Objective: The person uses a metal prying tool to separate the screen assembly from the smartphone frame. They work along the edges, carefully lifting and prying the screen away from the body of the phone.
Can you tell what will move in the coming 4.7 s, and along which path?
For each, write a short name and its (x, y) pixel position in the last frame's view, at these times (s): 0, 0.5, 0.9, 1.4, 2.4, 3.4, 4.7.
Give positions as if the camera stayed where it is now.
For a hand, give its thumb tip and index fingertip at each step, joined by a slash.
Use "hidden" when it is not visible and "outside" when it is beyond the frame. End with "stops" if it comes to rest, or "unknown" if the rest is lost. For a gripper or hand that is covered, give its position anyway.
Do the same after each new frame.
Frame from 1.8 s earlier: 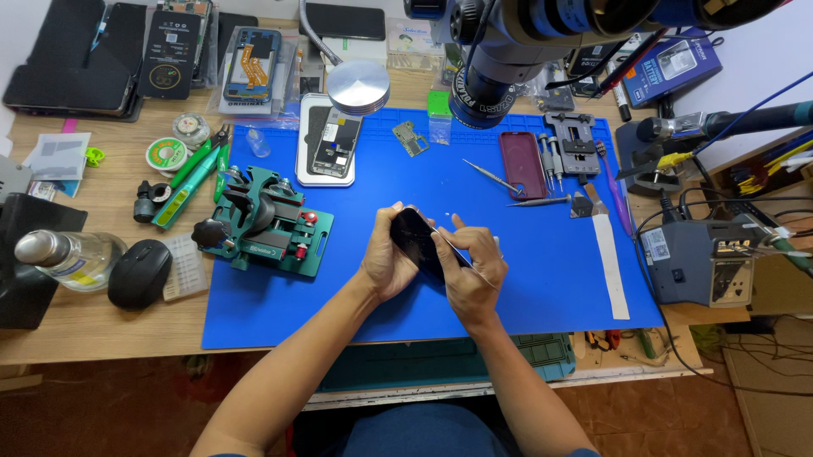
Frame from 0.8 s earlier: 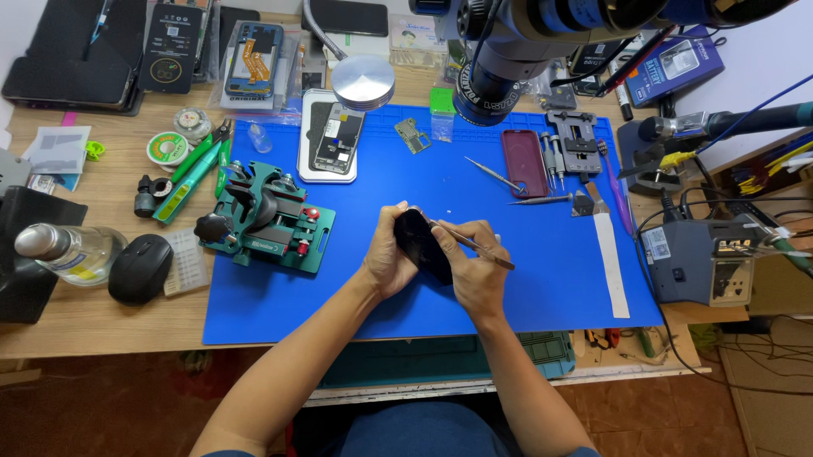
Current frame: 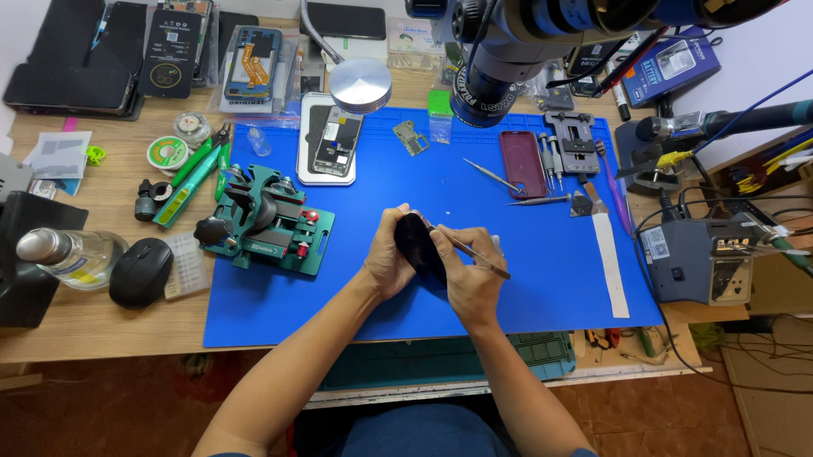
black smartphone with cracked screen: (420, 249) (415, 243) (406, 234) (401, 217) (416, 200) (414, 199) (422, 209)
flat metal prying tool: (471, 251) (499, 233) (509, 222) (489, 217) (489, 217) (489, 217) (487, 242)
left hand: (408, 203)/(410, 231) (386, 195)/(404, 219) (368, 190)/(400, 208) (356, 180)/(396, 184) (437, 229)/(405, 170) (441, 238)/(401, 172) (420, 245)/(432, 197)
right hand: (433, 232)/(440, 235) (455, 220)/(472, 209) (466, 225)/(470, 217) (434, 266)/(459, 207) (437, 249)/(437, 218) (438, 243)/(441, 216) (476, 236)/(482, 227)

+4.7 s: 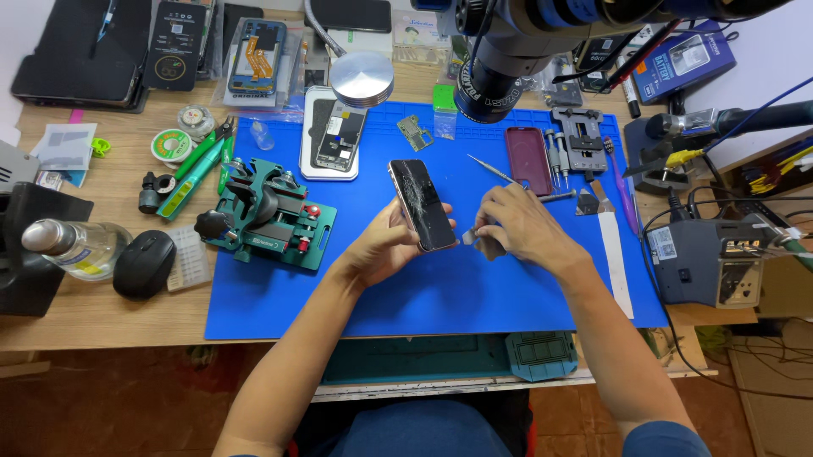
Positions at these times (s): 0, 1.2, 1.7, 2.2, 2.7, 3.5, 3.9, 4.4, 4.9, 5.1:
flat metal prying tool: (489, 239) (483, 230) (471, 239) (468, 242) (477, 238) (465, 248) (480, 238) (489, 234) (461, 254) (467, 246)
left hand: (420, 241)/(434, 192) (429, 239)/(395, 172) (434, 237)/(395, 173) (437, 238)/(398, 171) (437, 239)/(403, 169) (452, 232)/(398, 163) (450, 241)/(408, 169) (460, 241)/(418, 169) (458, 240)/(405, 171) (455, 241)/(390, 166)
right hand: (479, 233)/(485, 224) (464, 223)/(461, 200) (441, 229)/(434, 217) (435, 231)/(434, 217) (437, 221)/(438, 212) (438, 223)/(441, 210) (446, 220)/(447, 209) (451, 215)/(452, 206) (440, 224)/(443, 215) (441, 224)/(446, 213)

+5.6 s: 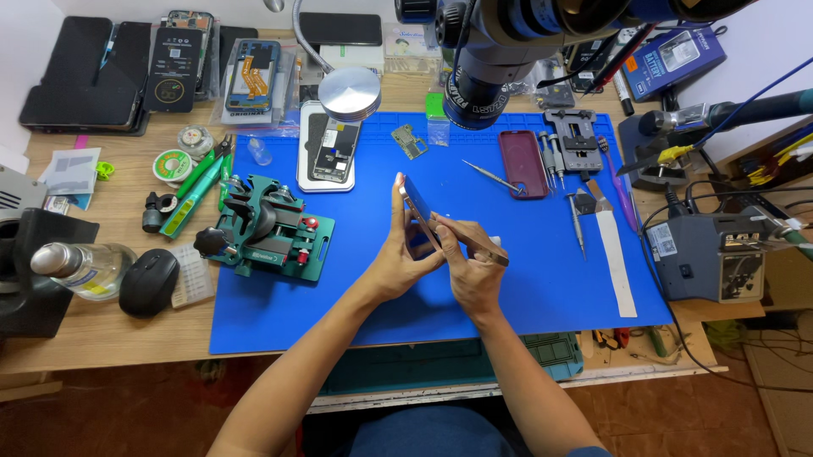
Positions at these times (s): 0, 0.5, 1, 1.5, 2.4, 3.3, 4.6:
flat metal prying tool: (473, 242) (452, 255) (469, 248) (473, 244) (464, 248) (465, 241) (456, 234)
right hand: (440, 225)/(439, 215) (431, 232)/(433, 222) (440, 229)/(442, 218) (438, 225)/(441, 214) (436, 227)/(439, 216) (431, 219)/(445, 202) (422, 213)/(431, 201)

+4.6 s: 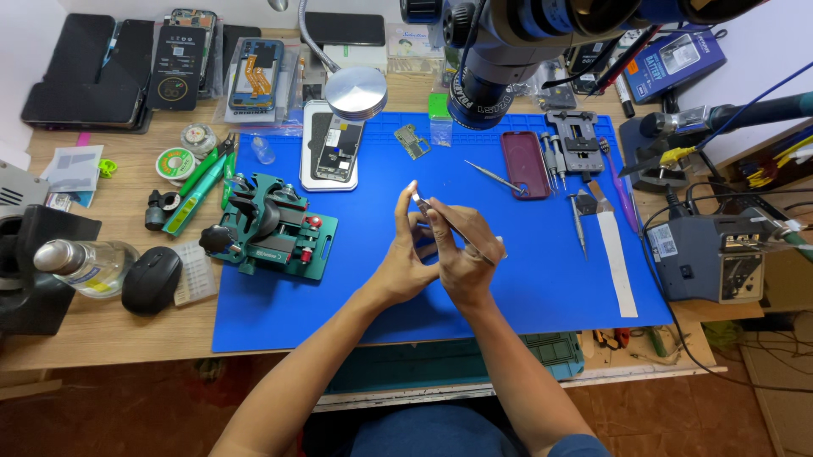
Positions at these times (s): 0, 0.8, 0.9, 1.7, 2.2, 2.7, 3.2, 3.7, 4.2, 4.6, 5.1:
flat metal prying tool: (460, 232) (498, 206) stops
left hand: (461, 261)/(409, 184) (445, 236)/(385, 176) (448, 238)/(386, 174) (455, 244)/(397, 175) (453, 241)/(396, 174) (454, 240)/(395, 172) (450, 234)/(402, 171) stops
right hand: (426, 212)/(436, 199) (453, 248)/(465, 210) (445, 250)/(461, 211) (455, 254)/(464, 216) (455, 249)/(465, 214) (456, 249)/(465, 212) (445, 253)/(452, 223) (448, 255)/(454, 224) (450, 257)/(454, 223) (450, 254)/(450, 226) (454, 251)/(455, 222)

